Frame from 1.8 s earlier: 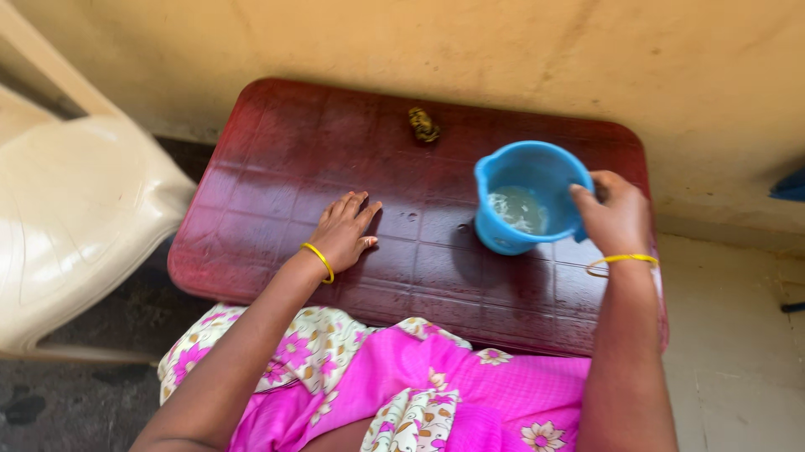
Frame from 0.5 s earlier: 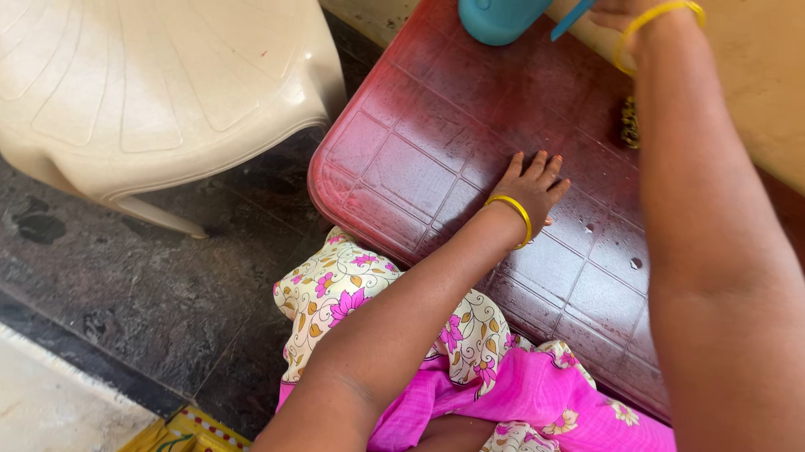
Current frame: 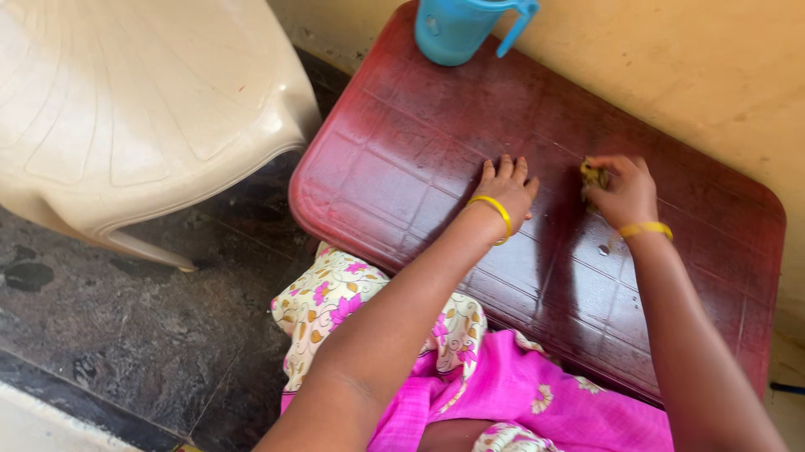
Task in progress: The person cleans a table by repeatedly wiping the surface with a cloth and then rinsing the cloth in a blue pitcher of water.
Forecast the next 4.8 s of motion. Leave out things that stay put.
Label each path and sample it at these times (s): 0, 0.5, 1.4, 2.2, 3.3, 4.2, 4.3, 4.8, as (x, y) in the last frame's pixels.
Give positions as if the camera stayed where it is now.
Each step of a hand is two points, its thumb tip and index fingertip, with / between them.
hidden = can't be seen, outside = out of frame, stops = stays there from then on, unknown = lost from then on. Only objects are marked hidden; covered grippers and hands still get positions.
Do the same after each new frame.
yellow and black patterned cloth: (594, 176) (597, 246) (607, 222) (610, 210) (622, 227) (655, 231) (648, 229) (693, 235)
left hand: (527, 214)/(540, 175) (582, 226)/(578, 218) (584, 233)/(574, 220) (568, 194)/(570, 193) (585, 219)/(579, 217) (621, 250)/(614, 236) (614, 245)/(608, 235) (573, 167)/(567, 171)
right hand: (591, 189)/(595, 168) (606, 247)/(606, 222) (620, 228)/(619, 225) (627, 234)/(631, 229) (646, 232)/(648, 233) (641, 234)/(640, 236) (637, 234)/(636, 236) (741, 241)/(736, 240)

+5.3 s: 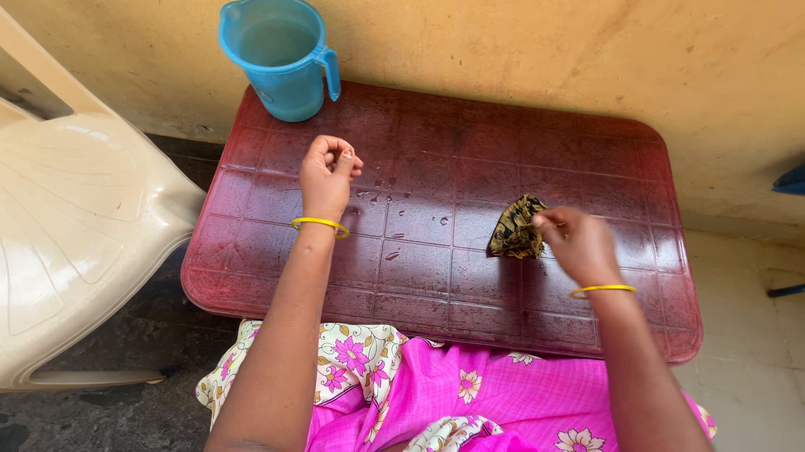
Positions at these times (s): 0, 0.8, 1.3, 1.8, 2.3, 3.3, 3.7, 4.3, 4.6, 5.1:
yellow and black patterned cloth: (518, 229) (352, 167) (663, 225) (342, 243) (547, 186) (425, 191) (491, 202) (512, 228) (267, 168) (419, 236)
left hand: (354, 151)/(352, 152) (328, 154)/(326, 145) (354, 200)/(356, 176) (342, 183)/(340, 167) (351, 198)/(348, 178) (350, 192)/(348, 178) (412, 219)/(418, 188) (500, 272)/(507, 242) (303, 202)/(296, 173) (414, 251)/(411, 244)
right hand: (534, 223)/(543, 217) (366, 215)/(345, 203) (635, 251)/(635, 228) (364, 296)/(341, 270) (548, 224)/(539, 213) (461, 231)/(453, 206) (607, 218)/(610, 206) (637, 208)/(638, 199) (628, 208)/(627, 201) (631, 208)/(630, 202)

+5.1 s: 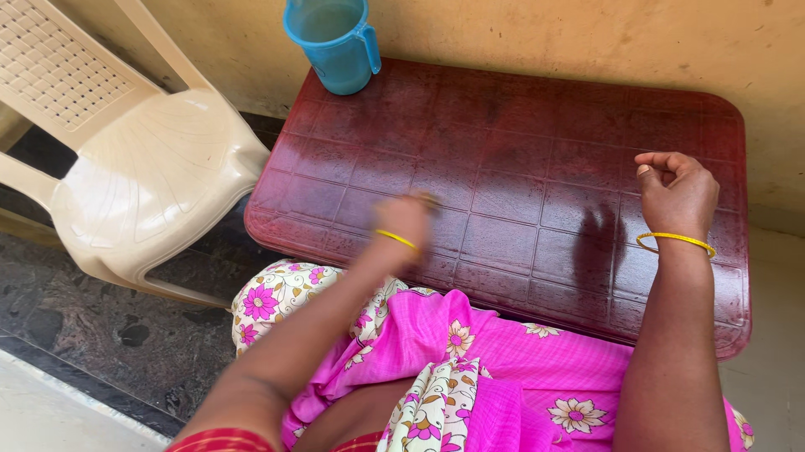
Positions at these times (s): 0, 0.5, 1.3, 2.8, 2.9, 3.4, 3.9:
yellow and black patterned cloth: (423, 201) (487, 179) (600, 164) (584, 277) (616, 273) (489, 190) (460, 130)
left hand: (419, 215)/(419, 210) (480, 186)/(476, 176) (607, 219)/(605, 186) (568, 301)/(577, 292) (593, 272)/(602, 267) (334, 165)/(332, 145) (293, 140)/(288, 128)
right hand: (643, 169)/(642, 162) (650, 173)/(651, 167) (706, 167)/(705, 161) (683, 177)/(685, 173) (685, 178)/(687, 173) (548, 196)/(542, 180) (414, 160)/(435, 129)

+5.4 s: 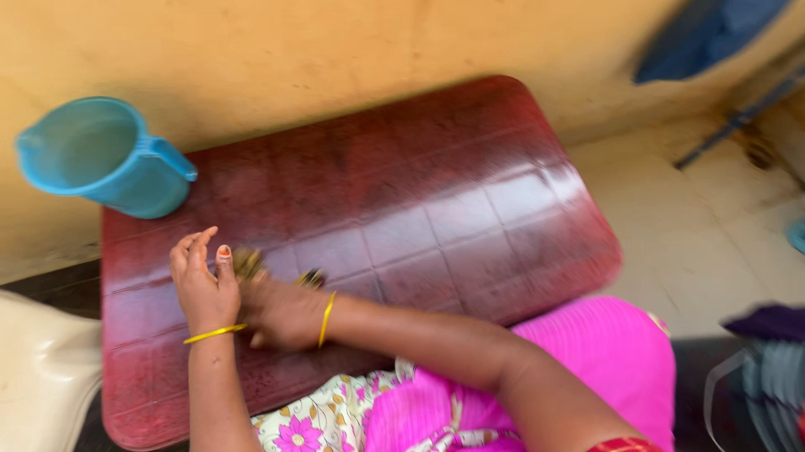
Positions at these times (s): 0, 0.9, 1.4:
yellow and black patterned cloth: (255, 267) (528, 108) (575, 241)
left hand: (226, 246)/(213, 229) (264, 272)/(244, 237) (262, 266)/(242, 236)
right hand: (261, 339)/(235, 309) (508, 130)/(515, 110) (583, 275)/(580, 249)

